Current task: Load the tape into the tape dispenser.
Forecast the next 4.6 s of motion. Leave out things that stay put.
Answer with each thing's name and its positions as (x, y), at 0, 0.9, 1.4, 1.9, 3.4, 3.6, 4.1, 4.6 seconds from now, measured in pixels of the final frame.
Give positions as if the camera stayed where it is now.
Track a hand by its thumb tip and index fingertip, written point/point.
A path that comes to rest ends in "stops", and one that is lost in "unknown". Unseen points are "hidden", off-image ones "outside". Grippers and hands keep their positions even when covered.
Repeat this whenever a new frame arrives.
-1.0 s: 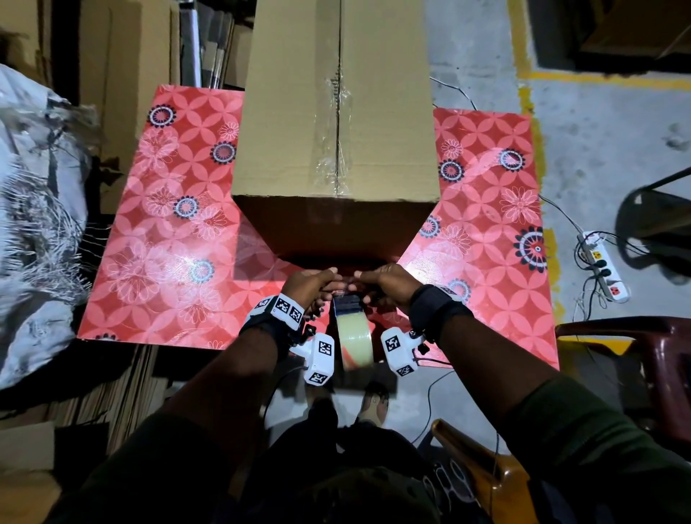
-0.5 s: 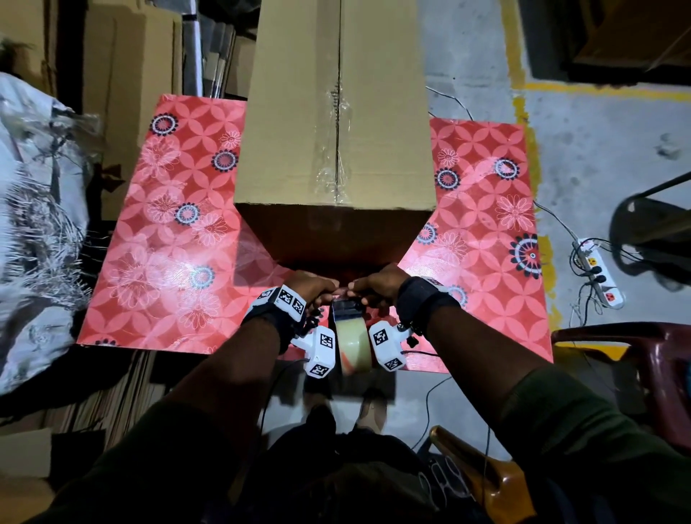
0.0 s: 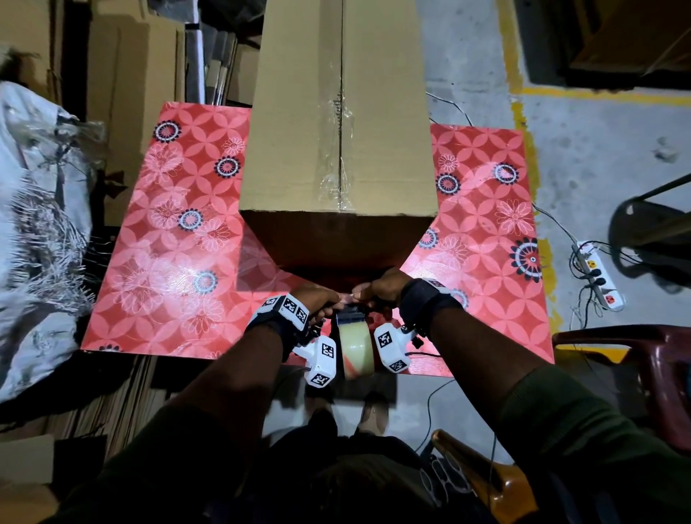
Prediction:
left hand: (339, 296)/(344, 302) (346, 289)/(340, 297) (342, 288)/(335, 299) (340, 292)/(338, 298) (345, 286)/(335, 300) (340, 293)/(336, 300) (346, 294)/(341, 295) (327, 290)/(329, 292)

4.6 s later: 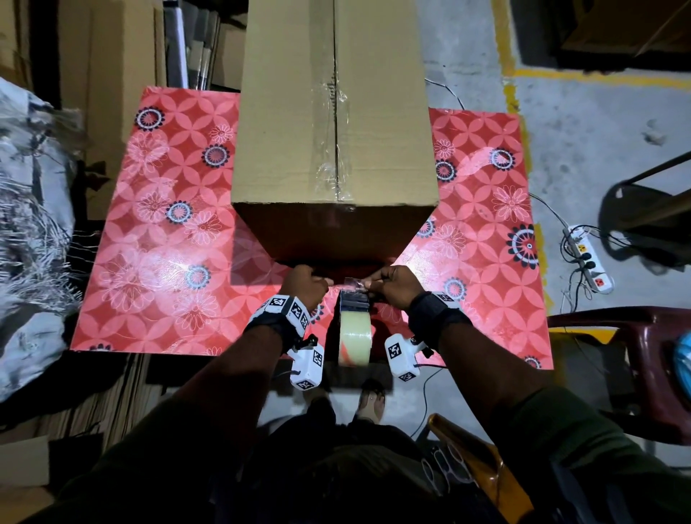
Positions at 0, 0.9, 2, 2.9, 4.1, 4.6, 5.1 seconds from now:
blue tape dispenser: (354, 300) (352, 301) (372, 298) (444, 293) (482, 278) (487, 277) (491, 283)
roll of clear packing tape: (355, 337) (354, 336) (382, 337) (450, 333) (489, 308) (492, 306) (497, 306)
left hand: (324, 282)/(327, 284) (338, 301)/(334, 317) (382, 301)/(369, 300) (446, 308)/(434, 303) (471, 298)/(470, 284) (478, 302)/(478, 277) (462, 311)/(456, 279)
right hand: (365, 286)/(364, 288) (366, 308)/(371, 315) (388, 303)/(379, 307) (455, 309)/(447, 301) (500, 285)/(492, 287) (505, 302)/(507, 289) (501, 303)/(505, 292)

